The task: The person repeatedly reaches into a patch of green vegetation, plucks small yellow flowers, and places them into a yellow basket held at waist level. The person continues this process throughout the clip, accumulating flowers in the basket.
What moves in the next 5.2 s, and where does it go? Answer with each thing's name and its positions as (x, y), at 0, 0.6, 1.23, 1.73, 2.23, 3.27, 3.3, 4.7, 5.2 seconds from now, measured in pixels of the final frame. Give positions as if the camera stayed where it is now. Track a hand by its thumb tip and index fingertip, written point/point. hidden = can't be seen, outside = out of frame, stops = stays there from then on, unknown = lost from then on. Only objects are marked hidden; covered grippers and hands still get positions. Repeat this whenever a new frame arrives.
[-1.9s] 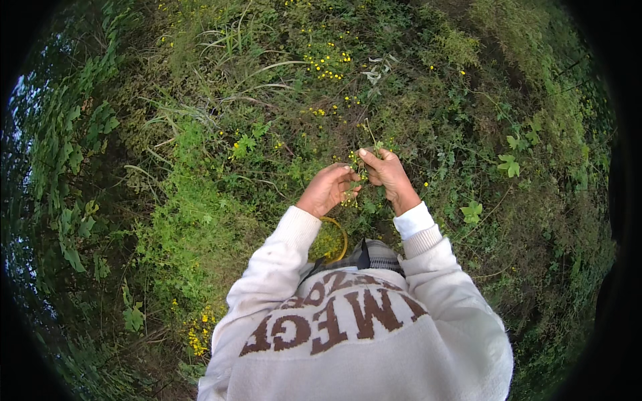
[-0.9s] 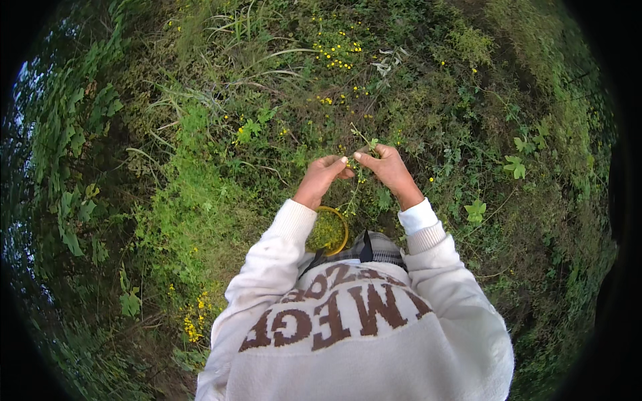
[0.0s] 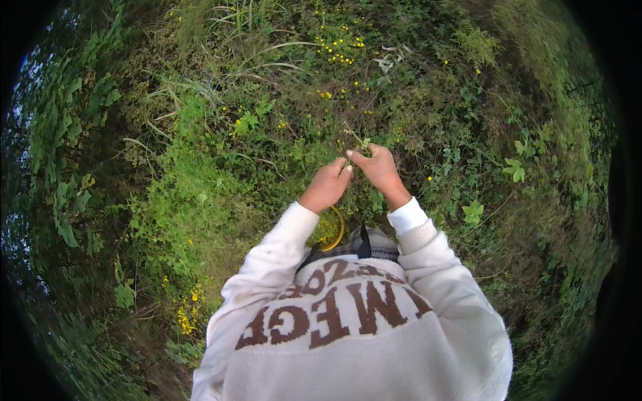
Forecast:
green sprig with small yellow buds: (356, 164) (356, 171) (348, 171) (398, 174) (372, 183) (359, 185) (360, 185) (365, 194) (366, 186)
left hand: (350, 167)/(346, 168) (306, 197)/(313, 198) (329, 201)/(329, 219) (313, 188)/(321, 194) (345, 198)/(349, 211) (340, 185)/(346, 200) (343, 187)/(345, 203) (338, 187)/(334, 203) (320, 185)/(315, 201)
right hand: (351, 151)/(360, 153) (353, 150)/(357, 153) (355, 145)/(365, 154) (436, 119)/(424, 124) (406, 117)/(395, 120) (360, 169)/(362, 184) (361, 168)/(363, 183) (371, 166)/(359, 170) (378, 156)/(372, 166)

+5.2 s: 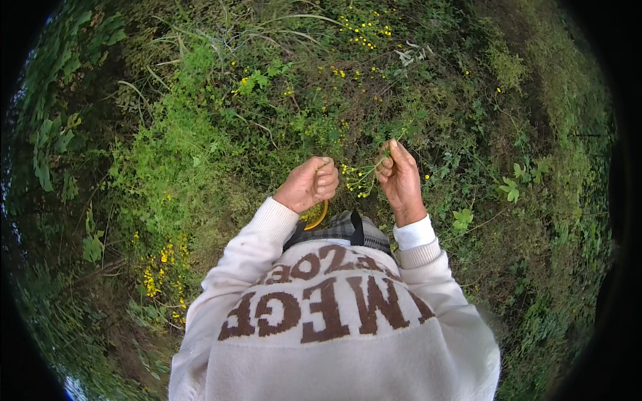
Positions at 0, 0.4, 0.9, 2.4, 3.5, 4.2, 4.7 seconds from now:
green sprig with small yellow buds: (375, 168) (369, 174) (383, 166) (440, 171) hidden hidden hidden
left hand: (328, 157)/(320, 173) (344, 164)/(352, 180) (351, 184)/(348, 199) (295, 190)/(293, 193) (261, 138)/(268, 140) (279, 166)/(283, 161) (301, 118)/(302, 126)
right hand: (394, 142)/(385, 149) (382, 146)/(377, 156) (401, 142)/(393, 152) (435, 171)/(427, 176) (331, 193)/(333, 197) (301, 159)/(303, 159) (274, 198)/(280, 194)

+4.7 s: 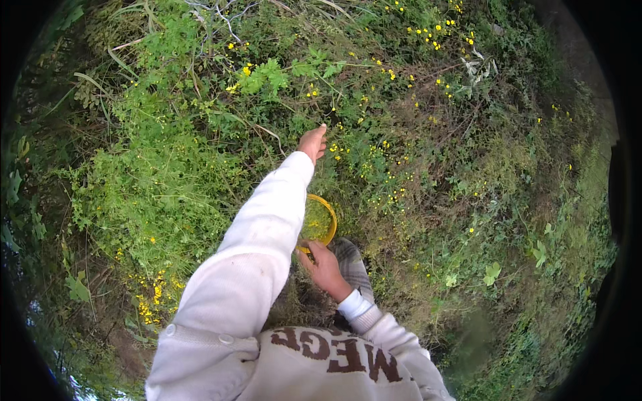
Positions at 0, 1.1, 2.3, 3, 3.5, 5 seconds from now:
thin branching stem with yellow flowers: (335, 148) (278, 169) (277, 167) (281, 162) (288, 165) (289, 168)
left hand: (324, 126)/(322, 132) (278, 150)/(288, 143) (286, 141)/(297, 133) (292, 136)/(301, 131) (295, 138)/(305, 134) (292, 148)/(298, 151)
right hand: (297, 254)/(302, 244) (323, 176)/(324, 173) (352, 173)/(338, 181) (322, 167)/(316, 177) (311, 161)/(313, 170) (295, 170)/(308, 172)

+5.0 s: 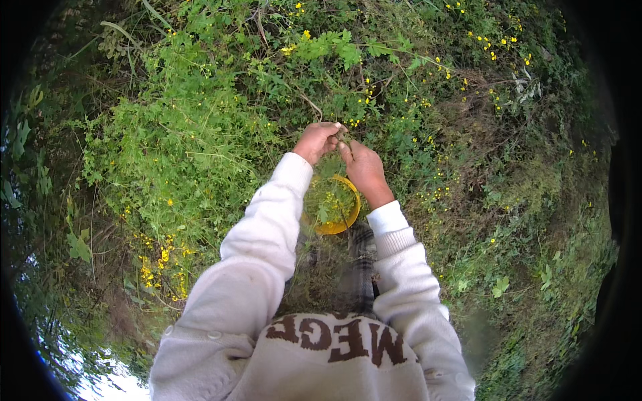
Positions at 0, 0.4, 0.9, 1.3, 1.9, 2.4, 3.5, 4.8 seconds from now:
thin branching stem with yellow flowers: (338, 145) (343, 153) (342, 171) (349, 181) (348, 181) (324, 174) (299, 174) (289, 147)
left hand: (339, 125)/(344, 129) (340, 121)/(346, 125) (334, 120)/(341, 126) (364, 156)/(364, 169) (353, 154)/(358, 168) (318, 152)/(326, 166) (288, 160)/(299, 173) (279, 138)/(285, 143)
right hand: (341, 148)/(352, 152) (379, 167)/(364, 173) (354, 169)/(346, 182) (360, 176)/(355, 189) (368, 177)/(356, 185) (354, 213)/(358, 215) (339, 99)/(341, 97) (334, 176)/(334, 190)

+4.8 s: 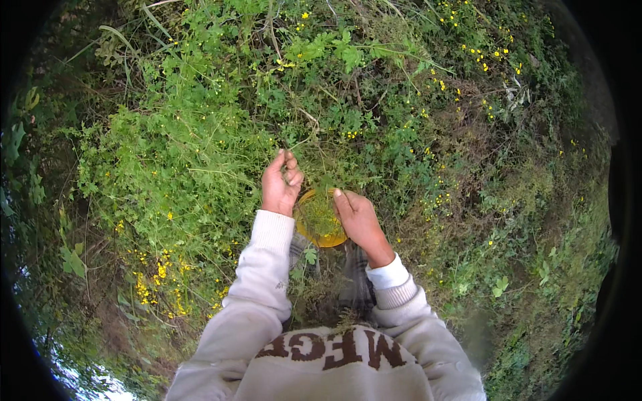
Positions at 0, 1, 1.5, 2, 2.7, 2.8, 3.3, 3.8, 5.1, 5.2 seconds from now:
left hand: (282, 151)/(289, 156) (287, 157)/(296, 163) (283, 155)/(292, 163) (277, 158)/(288, 165) (280, 158)/(291, 164) (282, 156)/(294, 163) (392, 141)/(393, 148) (406, 129)/(394, 110) (379, 182)/(367, 190) (381, 184)/(368, 192)
right hand: (340, 188)/(339, 202) (346, 146)/(347, 163) (355, 219)/(357, 221) (359, 141)/(356, 145) (363, 140)/(361, 153) (366, 148)/(364, 163) (350, 198)/(346, 211) (360, 243)/(363, 253) (393, 190)/(387, 191) (395, 194)/(389, 196)

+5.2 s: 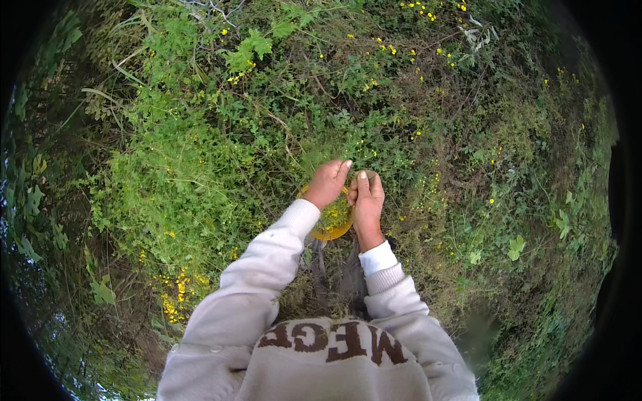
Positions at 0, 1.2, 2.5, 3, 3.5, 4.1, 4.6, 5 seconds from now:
leafy stem with yellow flower cluster: hidden hidden hidden hidden (395, 127) (277, 137) (314, 170) (333, 195)
left hand: (350, 164)/(341, 175) (329, 184)/(325, 183) (326, 203)/(321, 201) (330, 190)/(334, 181) (367, 162)/(374, 150) (287, 179)/(293, 180) (295, 194)/(299, 186) (300, 195)/(302, 187)
right hand: (363, 171)/(358, 174) (346, 205)/(358, 189) (319, 152)/(318, 156) (340, 188)/(336, 200) (358, 216)/(354, 226) (326, 223)/(319, 232) (332, 206)/(338, 193) (320, 205)/(324, 217)

